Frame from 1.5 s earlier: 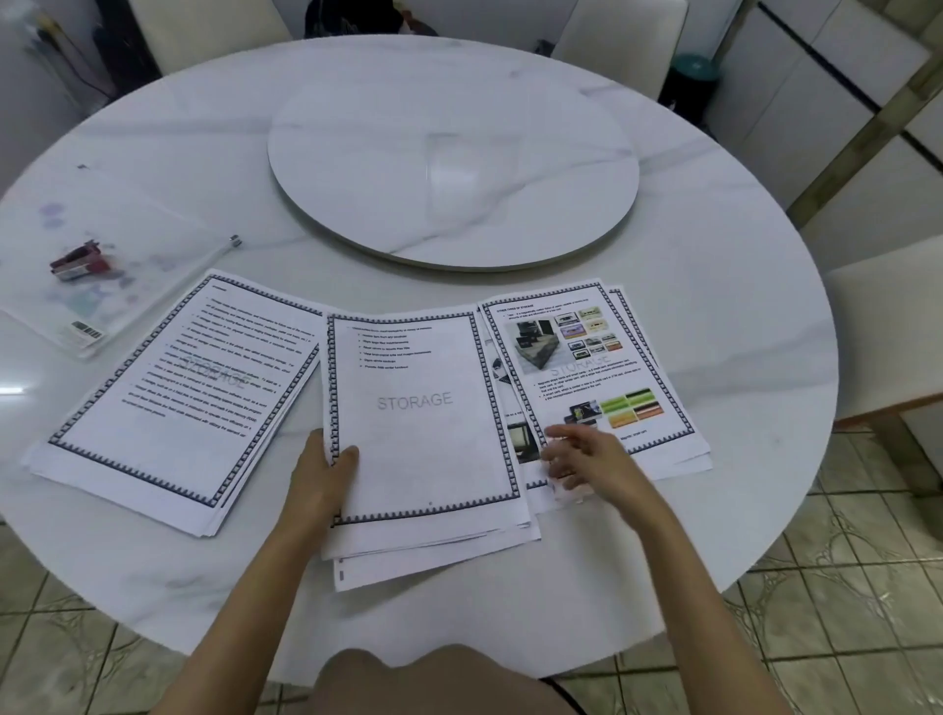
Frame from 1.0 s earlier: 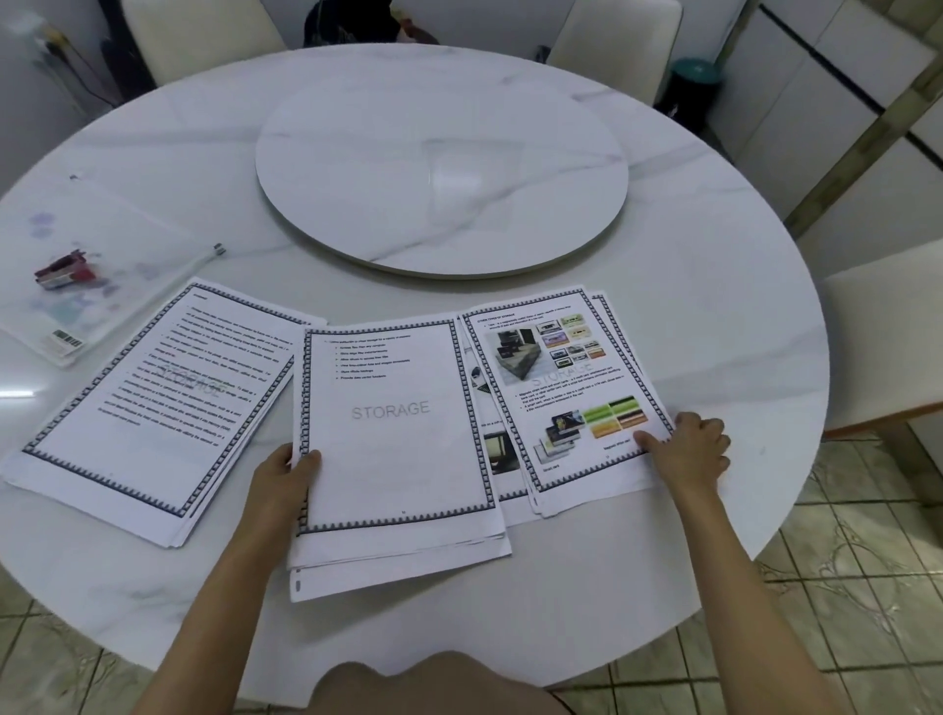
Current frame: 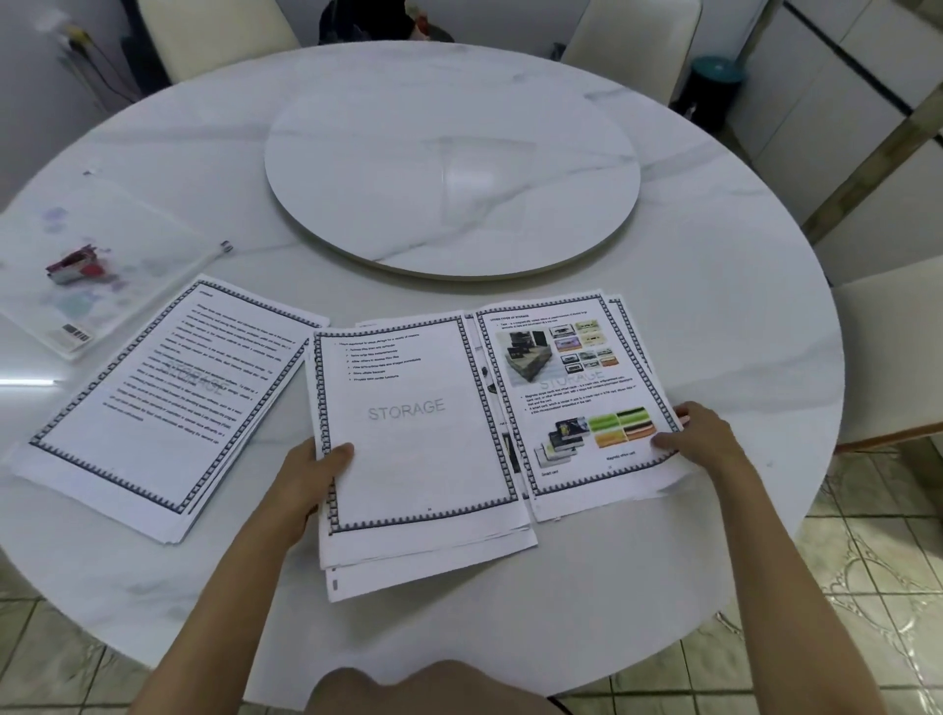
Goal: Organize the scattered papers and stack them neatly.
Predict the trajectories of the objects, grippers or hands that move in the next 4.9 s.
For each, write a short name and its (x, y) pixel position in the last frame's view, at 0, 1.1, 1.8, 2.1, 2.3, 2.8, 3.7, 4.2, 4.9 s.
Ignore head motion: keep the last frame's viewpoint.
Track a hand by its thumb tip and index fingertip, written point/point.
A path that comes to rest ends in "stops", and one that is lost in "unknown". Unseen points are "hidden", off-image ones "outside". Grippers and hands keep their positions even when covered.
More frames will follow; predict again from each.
paper stack with STORAGE bullet-list top page: (415, 439) (370, 387) (351, 419) (332, 397) (313, 379) (346, 414) (285, 448) (318, 434) (365, 396)
printed sheet with cassette tape pictures: (579, 398) (489, 353) (467, 395) (475, 389) (478, 386) (448, 394) hidden hidden hidden
printed sheet with card reader pictures: (504, 432) (504, 432) (504, 432) (504, 432) (504, 432) (504, 432) (504, 432) (504, 432) (494, 413)
printed sheet with two blue pictures: hidden (596, 391) (596, 391) (596, 391) (596, 391) (596, 391) (599, 389) (632, 384) (647, 384)
left hand: (351, 443)/(355, 433) (295, 418)/(306, 400) (272, 437)/(281, 419) (249, 422)/(263, 413) (232, 418)/(248, 409) (262, 433)/(274, 419) (192, 447)/(206, 434) (242, 442)/(241, 423) (277, 410)/(282, 394)
right hand: (657, 440)/(668, 419) (541, 407)/(527, 392) (499, 445)/(483, 439) (526, 436)/(513, 424) (533, 434)/(519, 420) (472, 437)/(458, 424) (540, 431)/(533, 423) (605, 444)/(601, 437) (526, 427)/(553, 421)

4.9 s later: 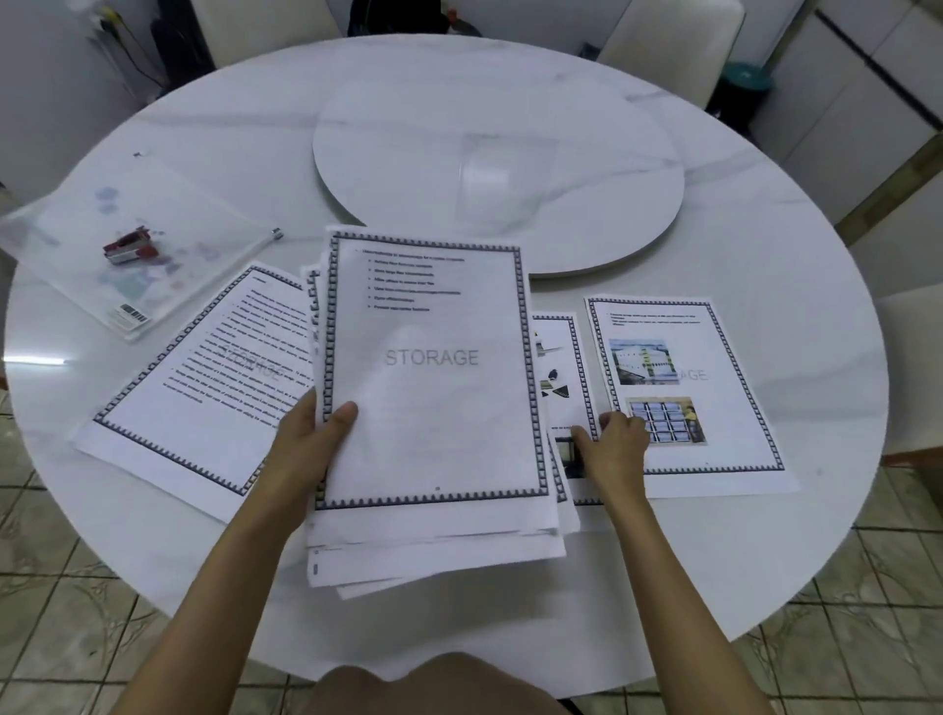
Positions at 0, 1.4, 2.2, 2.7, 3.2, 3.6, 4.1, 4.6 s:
paper stack with STORAGE bullet-list top page: (433, 388) (486, 392) (498, 336) (507, 330) (626, 369) (682, 371) (676, 387) (665, 410)
left hand: (351, 398)/(353, 382) (418, 368)/(418, 365) (423, 377)/(420, 366) (437, 389)/(428, 386) (564, 399)/(565, 419) (626, 394)/(626, 396) (633, 399)/(625, 386) (612, 400)/(604, 393)
right hand: (577, 425)/(602, 421) (575, 379)/(576, 398) (571, 389)/(571, 418) (580, 405)/(580, 430) (708, 419)/(696, 411) (769, 402)/(757, 391) (736, 424)/(759, 412) (730, 411)/(728, 416)

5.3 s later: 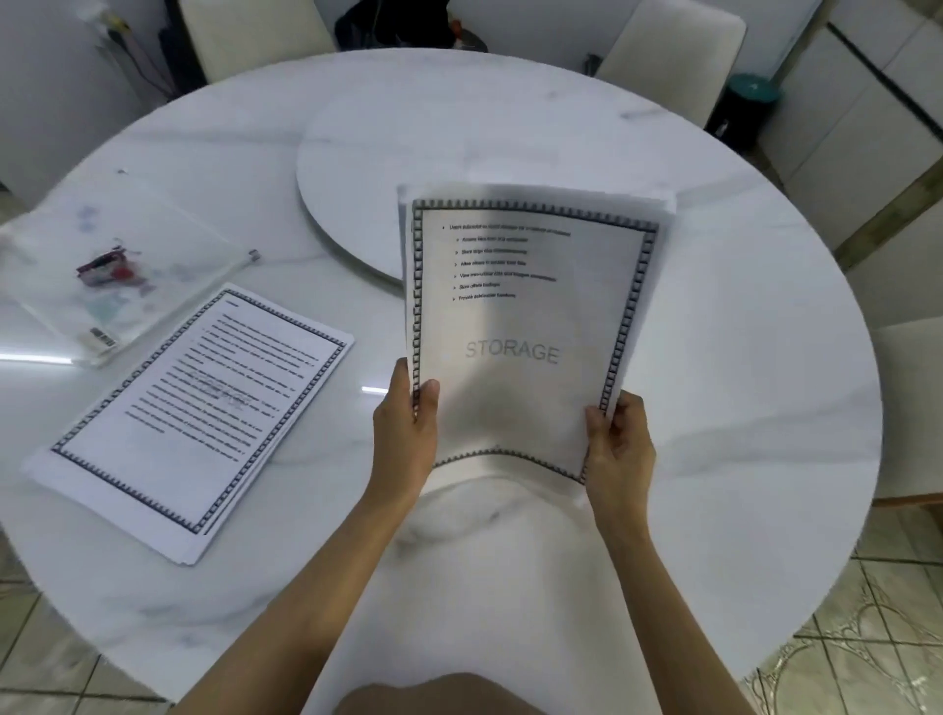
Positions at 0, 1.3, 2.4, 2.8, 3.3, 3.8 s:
paper stack with STORAGE bullet-list top page: (516, 346) (446, 490) (464, 376) (459, 431) (422, 496) (393, 520)
left hand: (433, 377)/(407, 348) (369, 473)/(379, 461) (359, 344)/(368, 340) (362, 364)/(351, 400) (340, 362)/(348, 367) (334, 397)/(337, 412)
right hand: (592, 408)/(593, 406) (524, 482)/(518, 490) (570, 395)/(564, 421) (563, 402)/(564, 435) (514, 462)/(520, 489) (450, 394)/(457, 385)

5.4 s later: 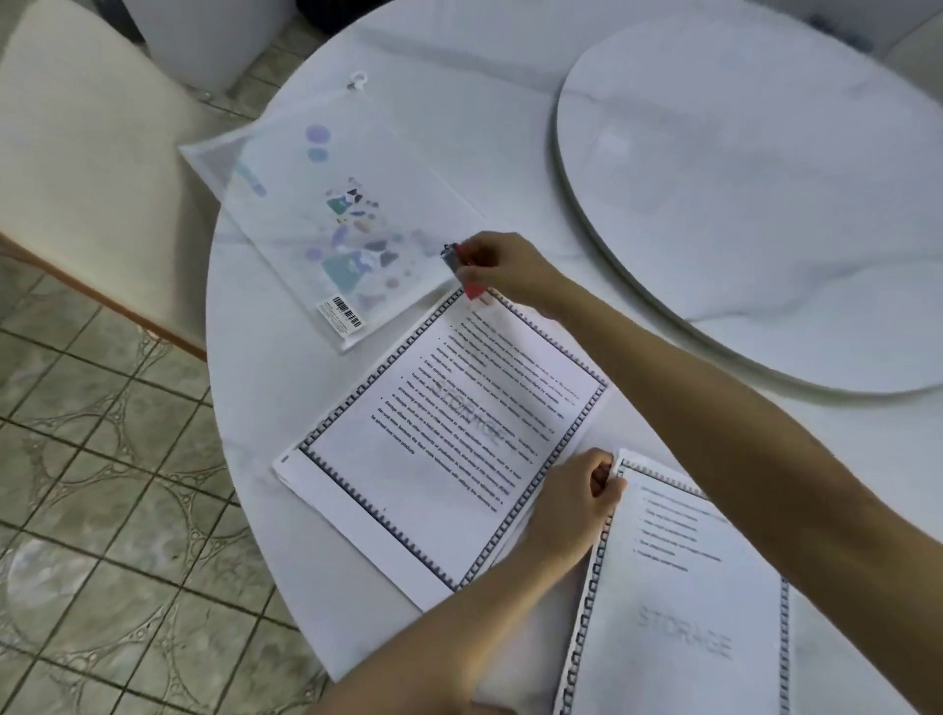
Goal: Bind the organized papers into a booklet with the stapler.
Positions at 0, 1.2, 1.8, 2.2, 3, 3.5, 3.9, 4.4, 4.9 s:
paper stack with STORAGE bullet-list top page: (682, 641) (710, 665) (727, 680) (737, 687) (701, 670) (690, 670) stops
small red stapler: (463, 268) (750, 471) (719, 474) (718, 475) (725, 474) (720, 475) (712, 472) (709, 476) (696, 474)
left hand: (606, 470)/(600, 465) (672, 472)/(672, 461) (693, 482)/(700, 477) (692, 484)/(708, 480) (686, 514)/(675, 498) (682, 518)/(665, 498) (670, 510)/(666, 529) (671, 508)/(670, 528) (670, 504)/(658, 526)
right hand: (458, 273)/(457, 266) (718, 494)/(727, 460) (694, 502)/(699, 456) (693, 498)/(700, 454) (697, 492)/(711, 470) (693, 493)/(703, 474) (689, 490)/(688, 461) (675, 504)/(687, 464) (667, 497)/(679, 467)

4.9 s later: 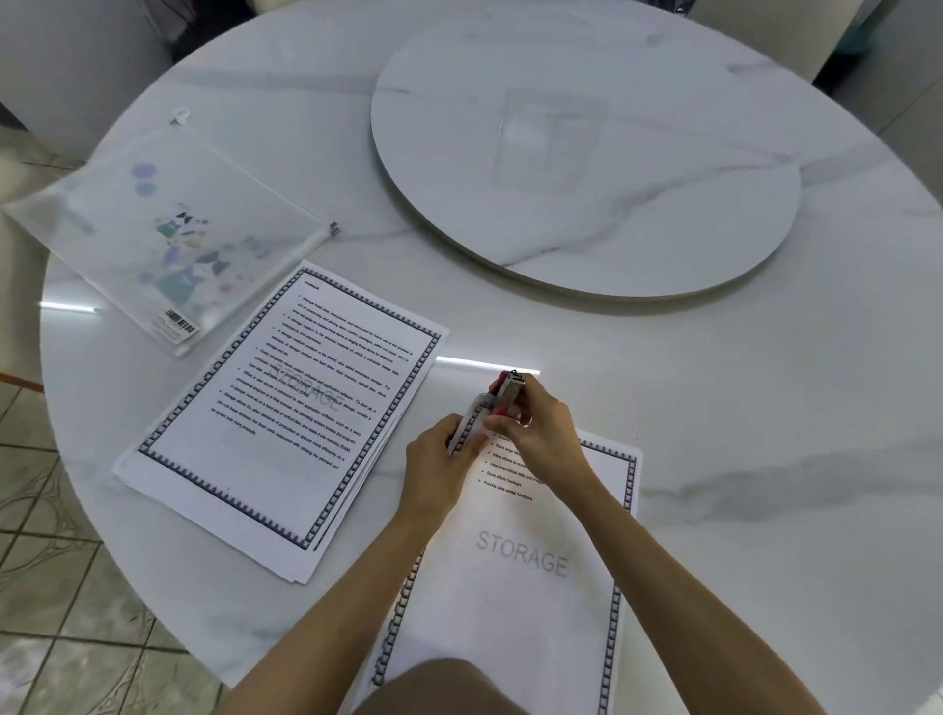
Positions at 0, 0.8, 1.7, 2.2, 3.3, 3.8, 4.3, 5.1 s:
paper stack with STORAGE bullet-list top page: (517, 568) (531, 563) (540, 564) stops
small red stapler: (504, 394) (542, 376) (549, 385) (549, 390) (541, 389) stops
left hand: (489, 426)/(477, 447) (498, 434)/(493, 455) (514, 427)/(509, 441) (515, 413)/(517, 423) (508, 410)/(511, 422) (510, 412)/(509, 421) (508, 406)/(509, 409) (510, 409)/(508, 417)
right hand: (487, 421)/(492, 392) (521, 402)/(523, 374) (538, 395)/(534, 382) (547, 371)/(537, 388) (523, 414)/(523, 392) (522, 412)/(524, 391) (516, 412)/(519, 388) (531, 380)/(524, 389)

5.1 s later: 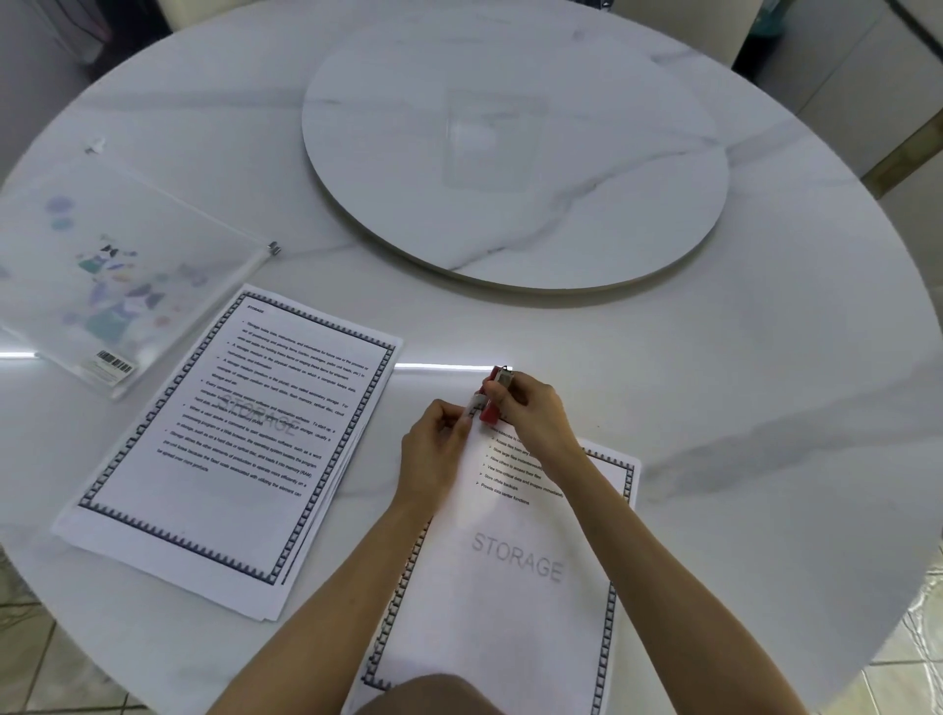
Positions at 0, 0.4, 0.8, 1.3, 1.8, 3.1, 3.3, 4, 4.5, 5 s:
paper stack with STORAGE bullet-list top page: (513, 570) (509, 571) (511, 570) (509, 572) (508, 576) (497, 583) (497, 584) (523, 569) (563, 559) (542, 570)
small red stapler: (495, 392) (494, 393) (493, 394) (495, 391) (488, 383) (538, 381) (563, 391) (602, 430) (586, 394) (444, 383)
left hand: (470, 413)/(470, 421) (469, 414)/(470, 422) (465, 412)/(466, 417) (463, 409)/(463, 413) (466, 408)/(463, 414) (464, 417)/(465, 420) (468, 415)/(469, 411) (473, 412)/(470, 409) (391, 422)/(399, 407) (247, 398)/(254, 373)
right hand: (488, 381)/(483, 391) (489, 383)/(481, 392) (496, 382)/(481, 390) (497, 375)/(481, 387) (490, 358)/(479, 386) (559, 361)/(527, 370) (583, 376)/(558, 380) (571, 440)/(585, 427) (559, 407)/(566, 390) (425, 392)/(425, 383)

